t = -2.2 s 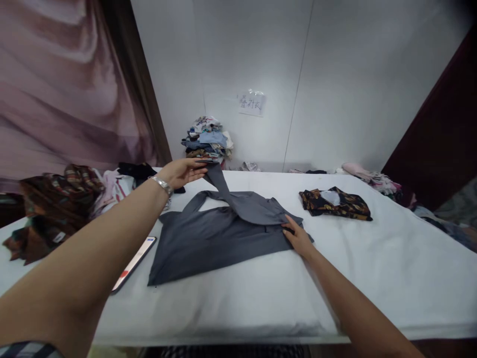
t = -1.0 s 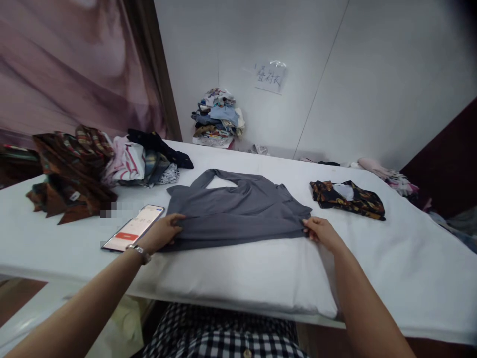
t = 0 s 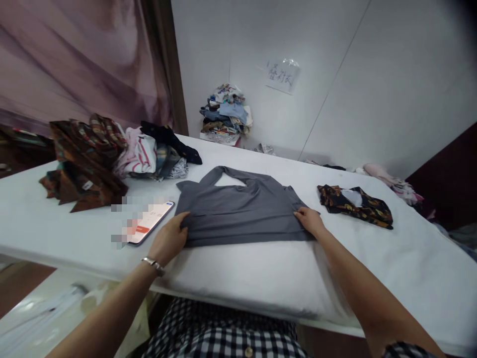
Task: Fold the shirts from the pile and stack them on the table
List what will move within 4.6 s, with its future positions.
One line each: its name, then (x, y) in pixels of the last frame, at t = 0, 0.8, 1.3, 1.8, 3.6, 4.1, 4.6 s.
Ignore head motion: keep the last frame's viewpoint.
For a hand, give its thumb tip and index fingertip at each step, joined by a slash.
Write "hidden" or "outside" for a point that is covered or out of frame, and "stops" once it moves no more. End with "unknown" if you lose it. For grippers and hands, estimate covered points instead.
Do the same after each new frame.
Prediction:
gray long-sleeved shirt: (242, 212) (248, 214) (244, 219) (240, 221) (253, 220) stops
left hand: (185, 228)/(189, 214) (200, 229)/(200, 218) (205, 180)/(202, 179) (245, 148)/(248, 147) (201, 211)/(204, 215) (197, 214)/(203, 217) (225, 211)/(226, 212)
right hand: (295, 211)/(296, 217) (278, 230)/(277, 218) (278, 229)/(276, 217) unknown

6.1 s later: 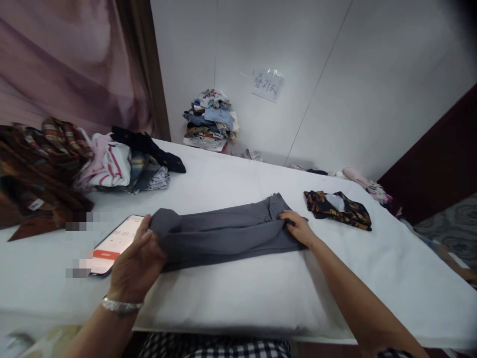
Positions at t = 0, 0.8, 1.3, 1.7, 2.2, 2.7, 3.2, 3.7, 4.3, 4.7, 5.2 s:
gray long-sleeved shirt: (227, 236) (226, 233) (227, 234) (230, 234) (234, 232) (233, 231) (232, 231) (236, 234) (244, 233) (243, 232) (240, 232)
right hand: (290, 227)/(280, 220) (288, 209)/(286, 207) (282, 199)/(280, 196) (284, 196)/(283, 197) (289, 199)/(289, 202) (284, 196)/(286, 200) (287, 196)/(286, 196) (263, 214)/(262, 208) (242, 212)/(241, 217) (240, 226)/(234, 217) (254, 224)/(242, 217)

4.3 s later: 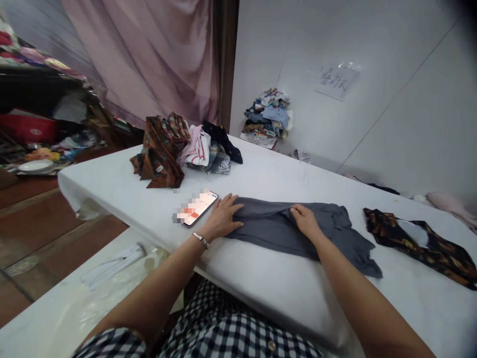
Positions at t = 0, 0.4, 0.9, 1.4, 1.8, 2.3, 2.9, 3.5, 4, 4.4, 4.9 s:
gray long-sleeved shirt: (291, 229) (290, 227) (286, 226) (284, 226) stops
left hand: (242, 220)/(243, 206) (238, 201)/(241, 202) (233, 206)/(239, 207) (234, 207)/(243, 204) (246, 208)/(246, 203) (248, 218)/(248, 205) stops
right hand: (292, 209)/(288, 212) (286, 221)/(282, 211) (300, 224)/(287, 214) (302, 228)/(292, 216) (316, 214)/(312, 208) (329, 216)/(324, 211) (361, 236)/(359, 239) (363, 265)/(353, 245) (363, 253)/(348, 242) (357, 261)/(348, 238) (345, 214)/(344, 211)

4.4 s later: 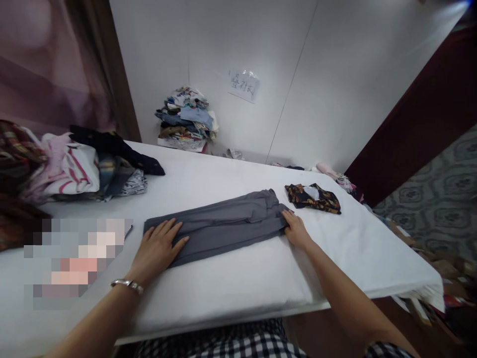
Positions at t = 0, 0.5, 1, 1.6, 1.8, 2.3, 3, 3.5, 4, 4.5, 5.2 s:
gray long-sleeved shirt: (224, 227) (226, 228) (225, 231) (230, 228) (230, 228) (239, 227) (255, 221) (258, 221) (233, 232) (250, 228) (250, 225)
left hand: (184, 238)/(181, 223) (183, 238)/(180, 224) (185, 238)/(181, 225) (180, 233)/(176, 221) (158, 232)/(150, 230) (165, 236)/(154, 237) (244, 199)/(239, 194) (222, 216)/(219, 216) (207, 209)/(201, 209) (233, 227)/(227, 216) (233, 232)/(227, 218)
right hand: (289, 229)/(280, 215) (274, 197)/(273, 194) (275, 198)/(274, 200) (244, 217)/(242, 207) (238, 228)/(235, 217) (242, 224)/(238, 216) (267, 203)/(262, 201) (239, 231)/(233, 220) (245, 218)/(237, 210) (260, 216)/(260, 202) (258, 208)/(258, 214)

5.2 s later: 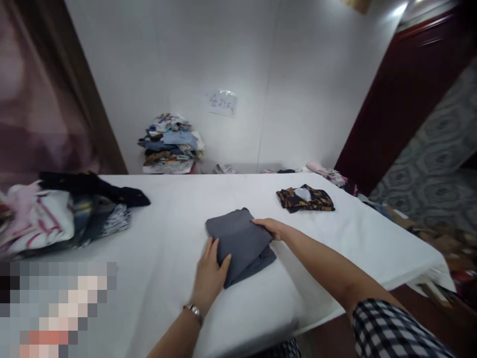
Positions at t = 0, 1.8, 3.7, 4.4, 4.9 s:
gray long-sleeved shirt: (240, 244) (308, 198) stops
brown and blue circle-patterned shirt: outside outside hidden (193, 264) (228, 258)
left hand: (227, 253)/(219, 238) (224, 255)/(227, 249) unknown
right hand: (250, 221)/(251, 228) (294, 211)/(295, 208) (229, 264)/(226, 259) (274, 213)/(268, 214) (288, 207)/(286, 205)

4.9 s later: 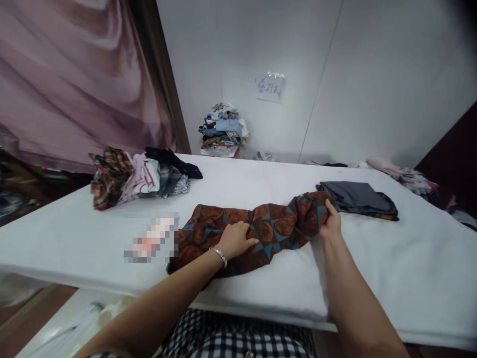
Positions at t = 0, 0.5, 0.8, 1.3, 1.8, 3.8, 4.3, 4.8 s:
brown and blue circle-patterned shirt: (253, 234) (249, 198) (252, 198) (263, 177) (255, 203) (239, 211) (244, 219) (245, 227)
left hand: (255, 238)/(250, 233) (218, 165)/(222, 166) (208, 154)/(213, 156) (142, 76)/(155, 77) (212, 141)/(210, 141) (192, 243)/(200, 237) (205, 253)/(214, 248) (194, 278)/(203, 280)
right hand: (324, 200)/(322, 197) (324, 201)/(322, 197) (323, 201)/(319, 197) (392, 170)/(408, 154) (308, 146)/(308, 144) unknown

